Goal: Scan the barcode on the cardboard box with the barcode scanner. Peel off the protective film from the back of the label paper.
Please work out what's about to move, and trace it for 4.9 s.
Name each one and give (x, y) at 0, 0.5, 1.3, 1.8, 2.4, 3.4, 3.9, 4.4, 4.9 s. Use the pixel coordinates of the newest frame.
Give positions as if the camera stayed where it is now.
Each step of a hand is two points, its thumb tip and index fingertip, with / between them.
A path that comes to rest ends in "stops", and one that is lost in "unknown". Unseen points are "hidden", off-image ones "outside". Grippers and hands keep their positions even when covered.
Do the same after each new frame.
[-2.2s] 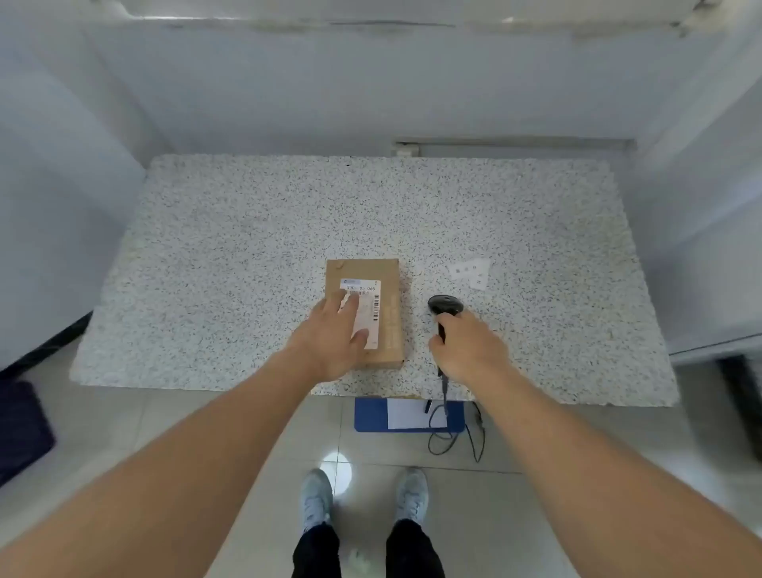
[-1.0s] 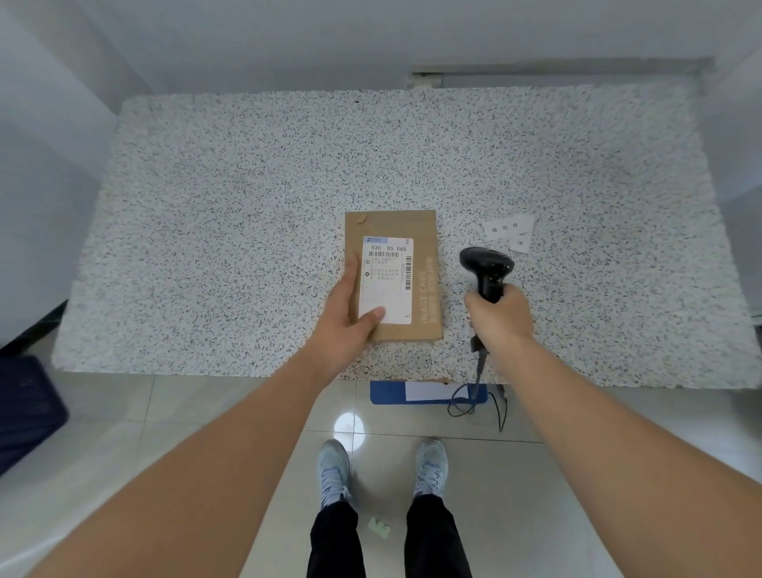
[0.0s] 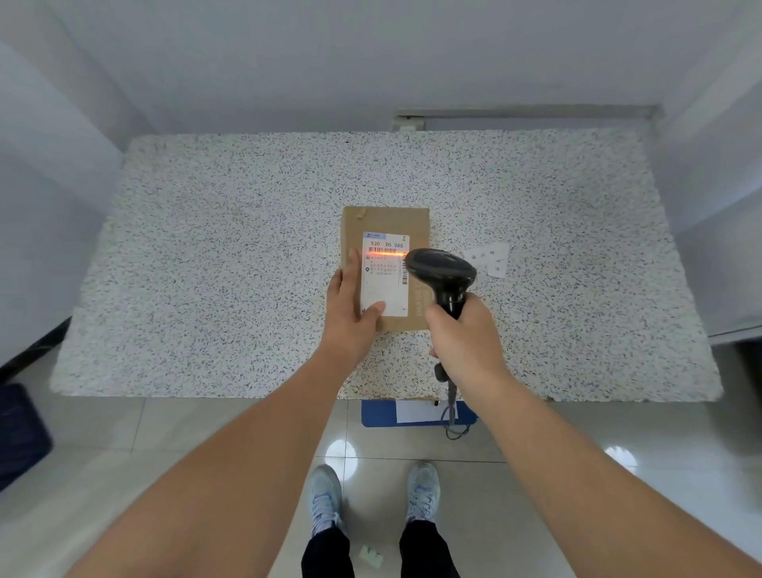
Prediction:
brown cardboard box: (386, 268) (386, 270) (376, 282) (372, 298) (372, 298) (369, 304) stops
black barcode scanner: (448, 293) (447, 291) (442, 295) (467, 306) (461, 316) (459, 323) stops
small white printed label: (485, 253) (485, 253) (485, 253) (485, 253) (485, 253) (485, 253) (478, 255) (475, 246) (493, 212)
left hand: (376, 306)/(350, 247) (376, 305)/(350, 247) (366, 312)/(340, 259) (360, 327)/(336, 275) (364, 328)/(339, 276) (458, 259)/(465, 234) (458, 254)/(466, 244) (467, 240)/(468, 240) (484, 211)/(486, 214)
right hand: (430, 304)/(433, 307) (429, 297)/(432, 306) (424, 307)/(430, 309) (449, 318)/(460, 316) (445, 327)/(456, 326) (497, 257)/(503, 245) (467, 260)/(484, 248) (480, 242)/(485, 242) (507, 208)/(501, 202)

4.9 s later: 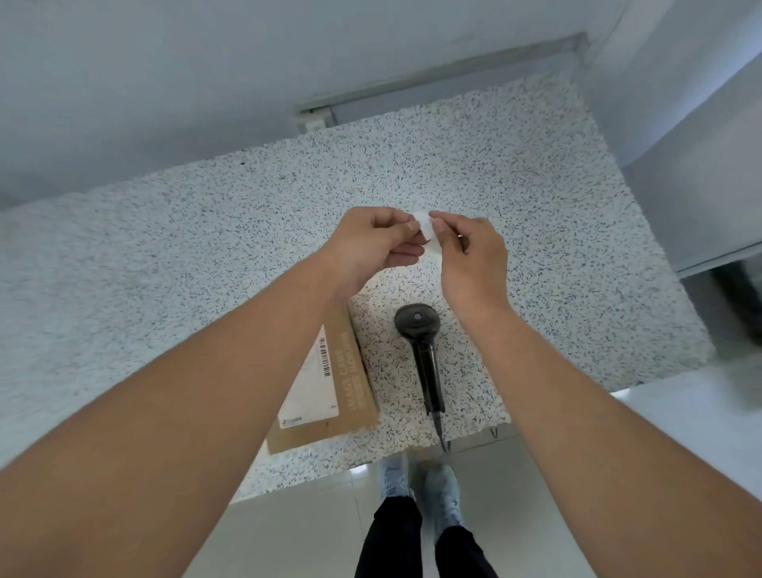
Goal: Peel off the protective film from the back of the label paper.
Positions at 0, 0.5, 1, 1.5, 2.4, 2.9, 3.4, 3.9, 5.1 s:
small white printed label: (425, 226) (448, 200) (587, 265) hidden hidden hidden hidden hidden hidden
left hand: (413, 231)/(417, 232) (438, 225)/(443, 222) (553, 316)/(574, 312) unknown
right hand: (440, 221)/(432, 213) (474, 200)/(458, 182) (654, 296)/(627, 229) unknown

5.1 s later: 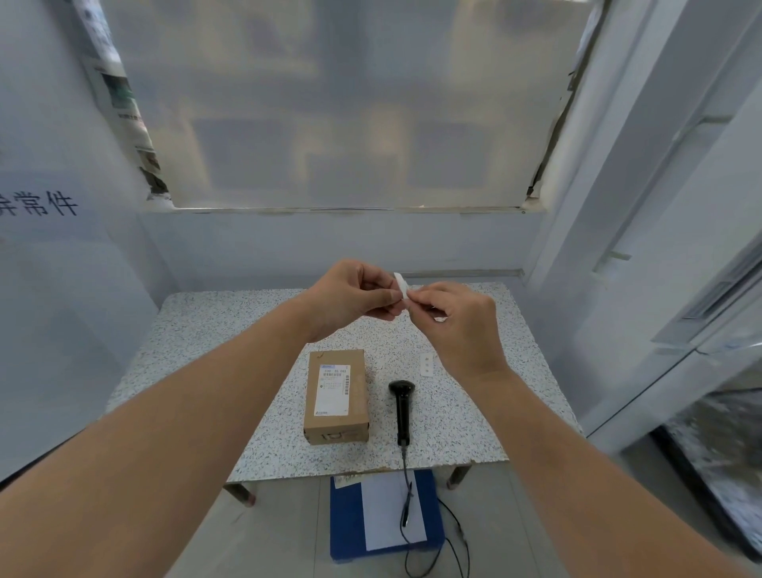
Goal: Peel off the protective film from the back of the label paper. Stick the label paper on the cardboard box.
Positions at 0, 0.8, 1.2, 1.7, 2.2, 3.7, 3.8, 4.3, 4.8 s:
small white printed label: (402, 286) (402, 295) (400, 294) (393, 304) (350, 329) (341, 345) (344, 341) (354, 344) (352, 348)
left hand: (396, 298)/(398, 300) (396, 308)/(395, 310) (393, 307)/(394, 308) (379, 306)/(380, 315) (325, 329)/(319, 336) (343, 339)/(341, 346) (341, 346)/(341, 349) (340, 347)/(336, 350) (336, 347)/(332, 355)
right hand: (411, 301)/(413, 289) (410, 304)/(414, 310) (407, 304)/(410, 308) (402, 311)/(403, 314) (369, 333)/(368, 337) (344, 341)/(346, 345) (344, 342)/(348, 348) (367, 340)/(372, 342) (366, 346)/(365, 346)

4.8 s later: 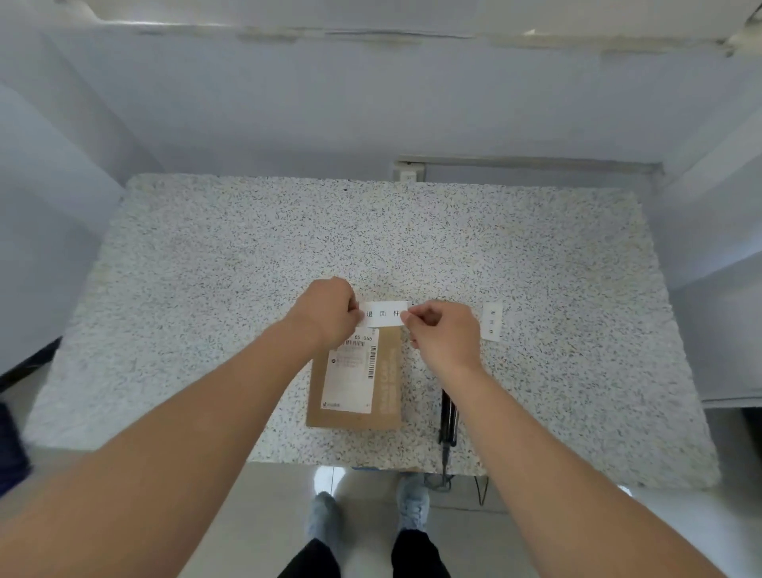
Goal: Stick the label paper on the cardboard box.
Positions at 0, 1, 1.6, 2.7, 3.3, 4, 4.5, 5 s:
brown cardboard box: (356, 369) (356, 369) (356, 369) (356, 369) (357, 364) (359, 362) (322, 360) outside
small white printed label: (383, 313) (370, 312) (371, 312) (367, 312) (370, 313) (369, 319) (323, 307) outside
left hand: (358, 308)/(350, 321) (347, 305)/(345, 310) (354, 311)/(331, 306) (352, 309)/(312, 299) (351, 334)/(320, 302) (345, 403)/(335, 357) (311, 419)/(291, 365) outside
right hand: (406, 313)/(404, 315) (388, 316)/(388, 316) (388, 312)/(399, 303) (391, 298)/(398, 306) (381, 330)/(402, 313) (361, 396)/(372, 355) (333, 402)/(338, 356) outside/(24, 489)

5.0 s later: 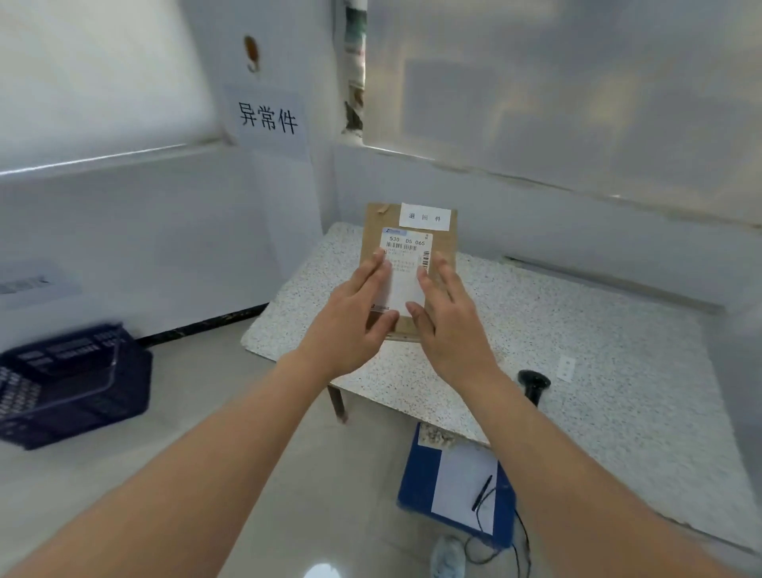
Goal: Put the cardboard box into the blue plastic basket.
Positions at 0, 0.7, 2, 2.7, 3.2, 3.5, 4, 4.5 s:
brown cardboard box: (406, 272) (91, 185) outside outside outside outside outside (11, 373)
small white printed label: (425, 217) (92, 76) outside outside outside outside outside (14, 352)
left hand: (397, 311)/(386, 258) (114, 261)/(68, 176) outside outside outside outside outside outside/(3, 370)
right hand: (413, 301)/(425, 269) (136, 239)/(153, 178) outside outside outside outside outside (3, 383)/(13, 370)

